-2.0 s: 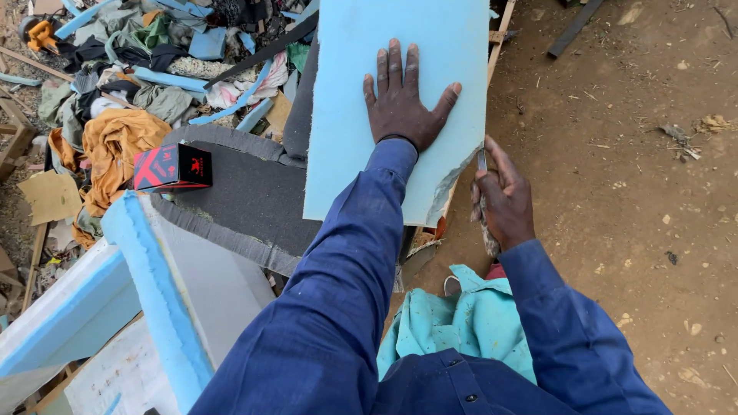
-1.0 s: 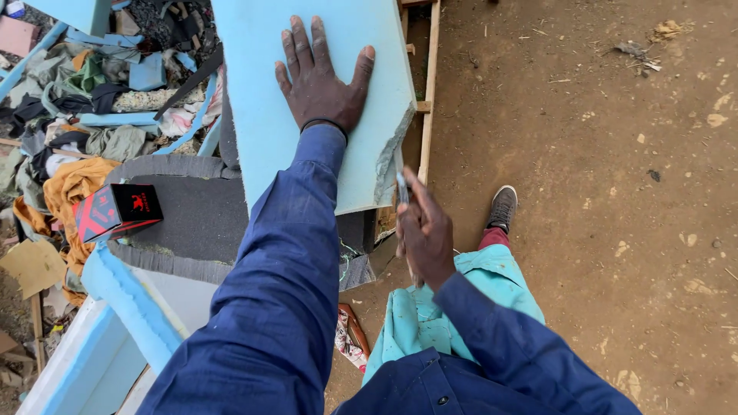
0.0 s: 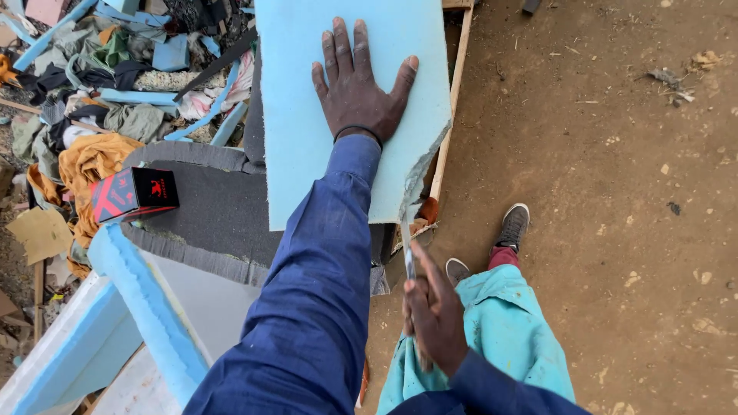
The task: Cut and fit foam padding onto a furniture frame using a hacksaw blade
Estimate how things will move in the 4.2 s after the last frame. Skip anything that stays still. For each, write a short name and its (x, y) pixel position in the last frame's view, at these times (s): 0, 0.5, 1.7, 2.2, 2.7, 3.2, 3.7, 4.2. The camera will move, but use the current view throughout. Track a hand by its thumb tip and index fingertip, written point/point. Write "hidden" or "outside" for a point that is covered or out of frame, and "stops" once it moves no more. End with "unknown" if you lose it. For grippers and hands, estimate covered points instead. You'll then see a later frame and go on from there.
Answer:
light blue foam slab: (355, 75) (347, 51) outside outside (293, 121) outside (443, 91) (516, 91)
hacksaw blade with wrapped handle: (409, 259) (410, 363) (553, 25) hidden hidden hidden (558, 121) outside
left hand: (413, 65)/(358, 23) (413, 60)/(358, 18) (440, 80)/(388, 39) (346, 151)/(277, 105) (436, 337)/(358, 210) (712, 157)/(610, 156) (703, 109)/(496, 153) (692, 189)/(554, 192)
right hand: (411, 280)/(413, 240) (429, 369)/(409, 331) (572, 52)/(566, 47) unknown

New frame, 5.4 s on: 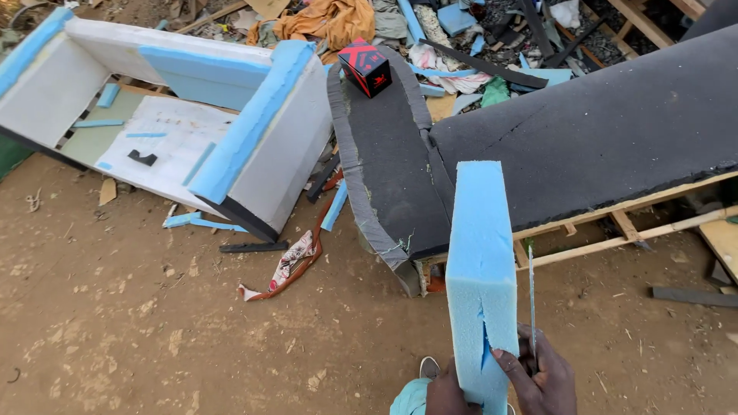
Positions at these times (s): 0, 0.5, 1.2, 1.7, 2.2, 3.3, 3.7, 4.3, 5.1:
light blue foam slab: (482, 288) (490, 297) (509, 290) (510, 281) (510, 283) (508, 285) (506, 284) (505, 280) (505, 289)
hacksaw blade with wrapped handle: (533, 317) (530, 335) (558, 328) (638, 310) (592, 314) (569, 288) (577, 250) (521, 204) (503, 194)
left hand: (473, 402)/(461, 366) (475, 409)/(464, 355) (522, 200)/(502, 170) (492, 190)/(483, 175) (498, 185)/(488, 177) (471, 182)/(471, 172) (475, 181)/(477, 167) (490, 196)/(475, 170) (493, 189)/(475, 166)
right hand: (498, 350)/(508, 330) (503, 361)/(505, 343) (530, 354)/(538, 321) (624, 364)/(647, 292) outside/(622, 342) (620, 362)/(600, 297) (647, 311)/(626, 258) (556, 255)/(545, 219) (520, 216)/(513, 204)

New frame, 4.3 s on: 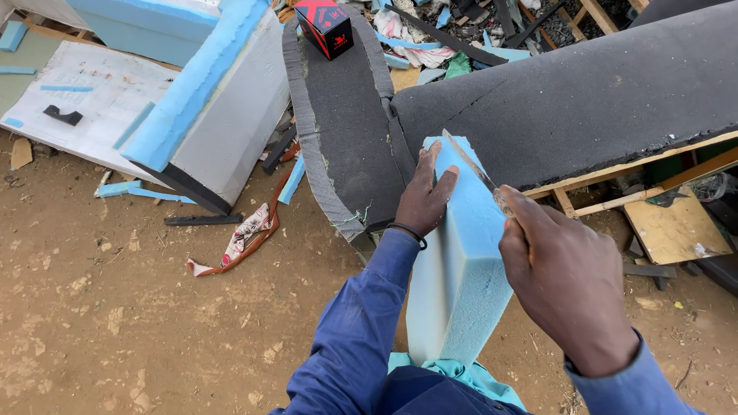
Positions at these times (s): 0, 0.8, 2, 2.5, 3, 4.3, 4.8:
hacksaw blade with wrapped handle: (482, 176) (464, 167) (531, 294) (532, 344) (653, 270) (470, 201) (492, 239)
left hand: (452, 170)/(438, 144) (455, 163)/(438, 139) (453, 169)/(437, 141) (444, 169)/(428, 143) (446, 149)/(436, 153) (424, 167)/(449, 147) (425, 163)/(448, 147)
right hand: (513, 228)/(504, 193) (480, 189)/(474, 177) (537, 331)/(528, 280) outside/(546, 360) (688, 405)/(676, 334) (492, 232)/(485, 220) (516, 288)/(503, 252)

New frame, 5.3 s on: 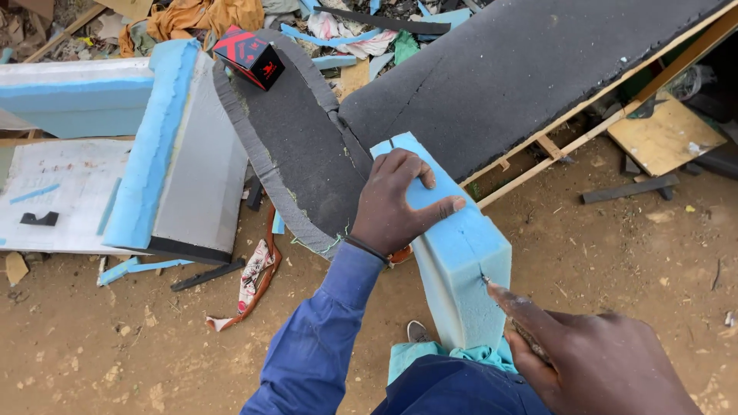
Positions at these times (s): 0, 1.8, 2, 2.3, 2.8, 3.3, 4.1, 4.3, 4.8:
light blue foam slab: (455, 254) (459, 248) (464, 243) (467, 237) (456, 248) (452, 248) (451, 240) (449, 235) (446, 218)
hacksaw blade with wrapped handle: (498, 297) hidden hidden hidden (537, 207) (440, 207) (465, 226) (484, 248) hidden
left hand: (459, 200)/(424, 191) (441, 164)/(415, 175) (435, 150)/(422, 164) (430, 156)/(424, 161) (402, 172)/(405, 162) (391, 185)/(408, 163) (392, 185)/(409, 160) (409, 179)/(406, 179) (430, 198)/(417, 194)

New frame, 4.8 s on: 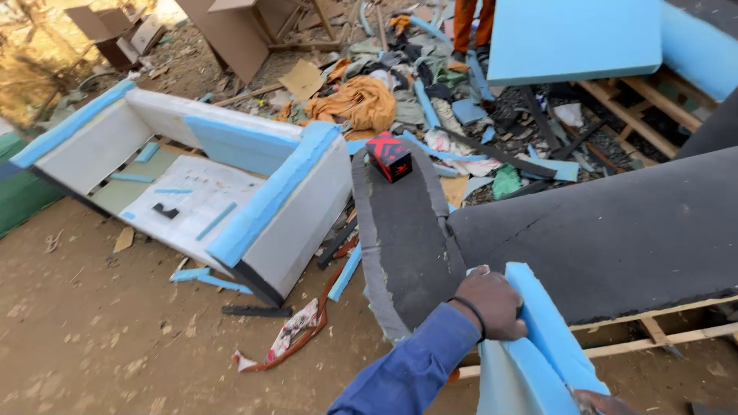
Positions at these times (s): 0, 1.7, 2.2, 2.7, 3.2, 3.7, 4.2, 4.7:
light blue foam slab: (536, 357) (548, 396) (547, 386) (554, 383) (556, 379) (546, 387) (547, 383) (538, 382)
hacksaw blade with wrapped handle: hidden hidden outside outside outside outside outside (563, 386)
left hand: (525, 331)/(509, 322) (579, 365)/(542, 332) (536, 342)/(541, 313) (528, 343)/(547, 317) (531, 352)/(550, 314) (516, 299)/(507, 304) (502, 308)/(518, 304) (496, 319)/(517, 296)

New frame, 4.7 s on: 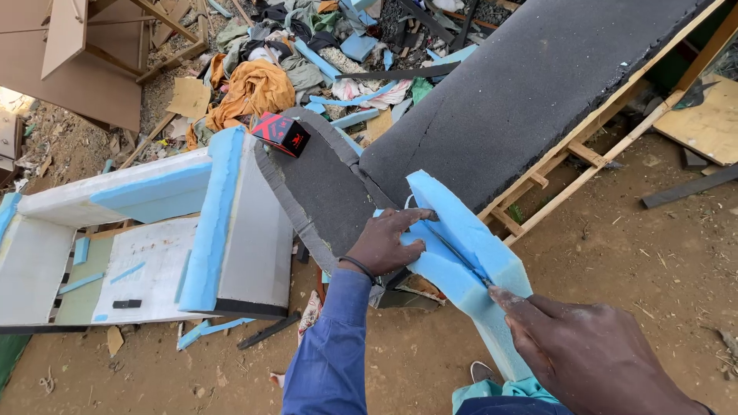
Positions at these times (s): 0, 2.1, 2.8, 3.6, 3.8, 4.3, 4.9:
light blue foam slab: (473, 277) (483, 264) (480, 276) (470, 266) (469, 265) (489, 278) (488, 275)
hacksaw blade with wrapped handle: (479, 274) (535, 294) (523, 319) (489, 280) (483, 273) (507, 292) (536, 301)
left hand: (421, 242)/(430, 212) (354, 212)/(341, 197) (448, 238)/(446, 234) (429, 262)/(460, 223) (429, 262)/(459, 223) (434, 257)/(461, 226) (453, 235)/(447, 236)
right hand: (514, 328)/(496, 288) (617, 309)/(585, 271) (539, 344)/(521, 308) (523, 325)/(504, 293) (514, 307)/(503, 288) (536, 329)/(519, 298) (533, 321)/(516, 287)

